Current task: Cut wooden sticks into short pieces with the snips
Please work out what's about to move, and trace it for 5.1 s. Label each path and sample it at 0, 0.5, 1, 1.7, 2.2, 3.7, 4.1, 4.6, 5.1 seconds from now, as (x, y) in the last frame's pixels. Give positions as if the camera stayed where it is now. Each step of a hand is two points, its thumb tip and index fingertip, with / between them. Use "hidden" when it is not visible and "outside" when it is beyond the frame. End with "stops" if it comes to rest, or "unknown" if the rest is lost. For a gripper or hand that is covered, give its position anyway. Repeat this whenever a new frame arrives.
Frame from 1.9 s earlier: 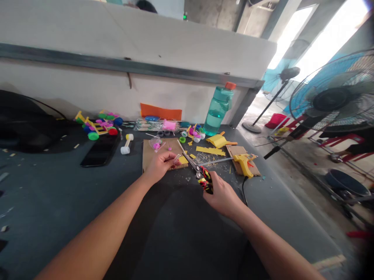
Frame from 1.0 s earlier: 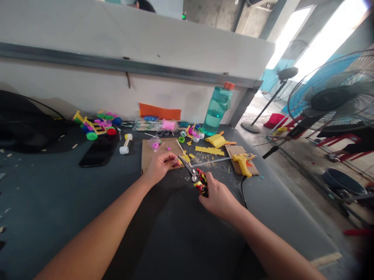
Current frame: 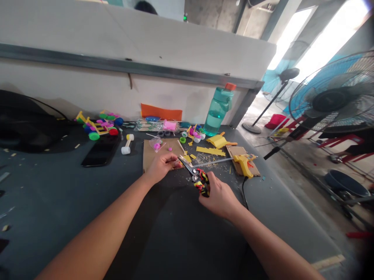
yellow and black snips: (199, 180) (198, 181) (197, 181) (198, 181) (199, 181) (199, 185) (193, 188) stops
short wooden stick pieces: (178, 159) (178, 160) (178, 160) (178, 161) (179, 161) (185, 157) (184, 158) (182, 160) (182, 165)
left hand: (180, 163)/(179, 163) (181, 165)/(179, 165) (181, 165)/(179, 165) (180, 165)/(179, 166) (181, 166)/(180, 166) (188, 156)/(189, 156) (187, 159)/(187, 162) (186, 161)/(184, 163) (186, 157)/(188, 158)
right hand: (204, 195)/(206, 184) (203, 198)/(205, 187) (201, 196)/(205, 187) (202, 195)/(206, 186) (203, 196)/(206, 186) (203, 181)/(204, 166) (198, 174)/(198, 154) (184, 169)/(181, 153) (181, 172)/(178, 153)

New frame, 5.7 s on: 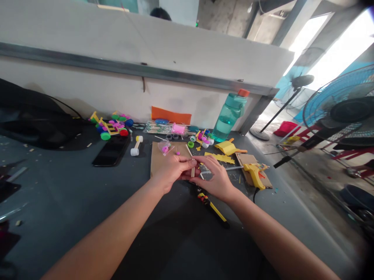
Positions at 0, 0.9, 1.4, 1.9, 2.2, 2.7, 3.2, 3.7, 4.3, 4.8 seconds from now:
short wooden stick pieces: (193, 170) (192, 171) (193, 172) (196, 170) (198, 170) (198, 170) (197, 171) (198, 171) (208, 167) (195, 152)
left hand: (199, 160)/(199, 163) (199, 161)/(200, 161) (200, 163)/(200, 164) (200, 161)/(203, 164) (207, 165)/(207, 162) (207, 165)/(206, 164) (206, 166)/(206, 163) (207, 166)/(207, 164) (211, 171)/(213, 174) (195, 153)/(198, 153)
right hand: (192, 177)/(192, 158) (192, 179)/(192, 158) (193, 179)/(192, 161) (194, 178)/(196, 159) (195, 179)/(199, 158) (194, 181)/(199, 158) (193, 182)/(197, 158) (196, 178)/(199, 158) (198, 178)/(212, 150) (212, 164)/(208, 162)

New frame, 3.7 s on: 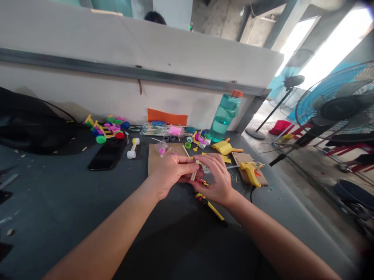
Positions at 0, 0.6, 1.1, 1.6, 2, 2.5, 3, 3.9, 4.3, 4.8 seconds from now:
yellow and black snips: (202, 197) (202, 197) (202, 197) (202, 197) (212, 176) (204, 182) (203, 183) (201, 185) (199, 186) (198, 186)
short wooden stick pieces: (195, 171) (204, 167) (191, 153) (170, 150) (174, 156) (180, 161) stops
left hand: (203, 166)/(203, 164) (207, 171)/(209, 174) (191, 154)/(194, 154) (173, 150)/(175, 152) (175, 158)/(176, 157) (180, 164)/(181, 161) stops
right hand: (193, 178)/(194, 159) (195, 178)/(207, 150) (207, 164)/(204, 163) (205, 218)/(209, 181) (214, 188)/(214, 174) (210, 199)/(209, 185) (209, 199)/(210, 183) (208, 202)/(209, 193) (205, 202)/(206, 190) (204, 203)/(207, 194)

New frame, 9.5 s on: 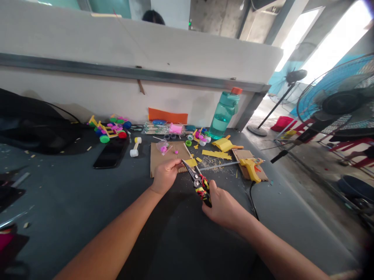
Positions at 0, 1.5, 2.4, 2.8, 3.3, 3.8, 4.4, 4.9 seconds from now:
yellow and black snips: (200, 185) (201, 182) (198, 197) stops
short wooden stick pieces: (181, 162) (182, 161) (208, 173) (208, 179) (212, 175) (213, 177) (212, 178) (210, 181)
left hand: (181, 164)/(185, 163) (185, 163)/(185, 164) (213, 176)/(214, 176) (214, 181)/(212, 186) (213, 180)/(212, 181) (211, 179)/(214, 183) (212, 183)/(212, 188) (212, 185)/(214, 187)
right hand: (205, 203)/(209, 195) (206, 199)/(209, 189) (217, 179)/(213, 173) (212, 177)/(210, 177) (217, 171)/(215, 173) (217, 172)/(215, 175) (214, 174)/(211, 174) (214, 179)/(209, 179)

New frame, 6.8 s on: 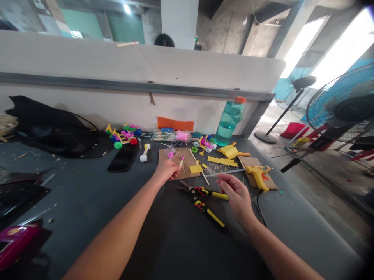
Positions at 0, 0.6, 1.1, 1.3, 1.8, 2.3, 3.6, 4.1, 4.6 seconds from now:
long wooden stick: (199, 166) (199, 166) (199, 166) (199, 166) (208, 161) (215, 171) (200, 164) (200, 166) (201, 169)
left hand: (183, 167)/(179, 170) (186, 169)/(180, 175) (176, 161)/(180, 158) (176, 162)/(180, 160) (170, 159)/(174, 156) (171, 159)/(173, 156) (183, 153)/(183, 155) (184, 153)/(182, 156) (184, 153)/(180, 161)
right hand: (221, 181)/(219, 177) (220, 183)/(217, 178) (214, 185)/(210, 182) (209, 179)/(211, 181) (220, 174)/(222, 178) (233, 181)/(233, 183) (222, 176)/(221, 175) (221, 178)/(220, 178) (219, 183)/(218, 180)

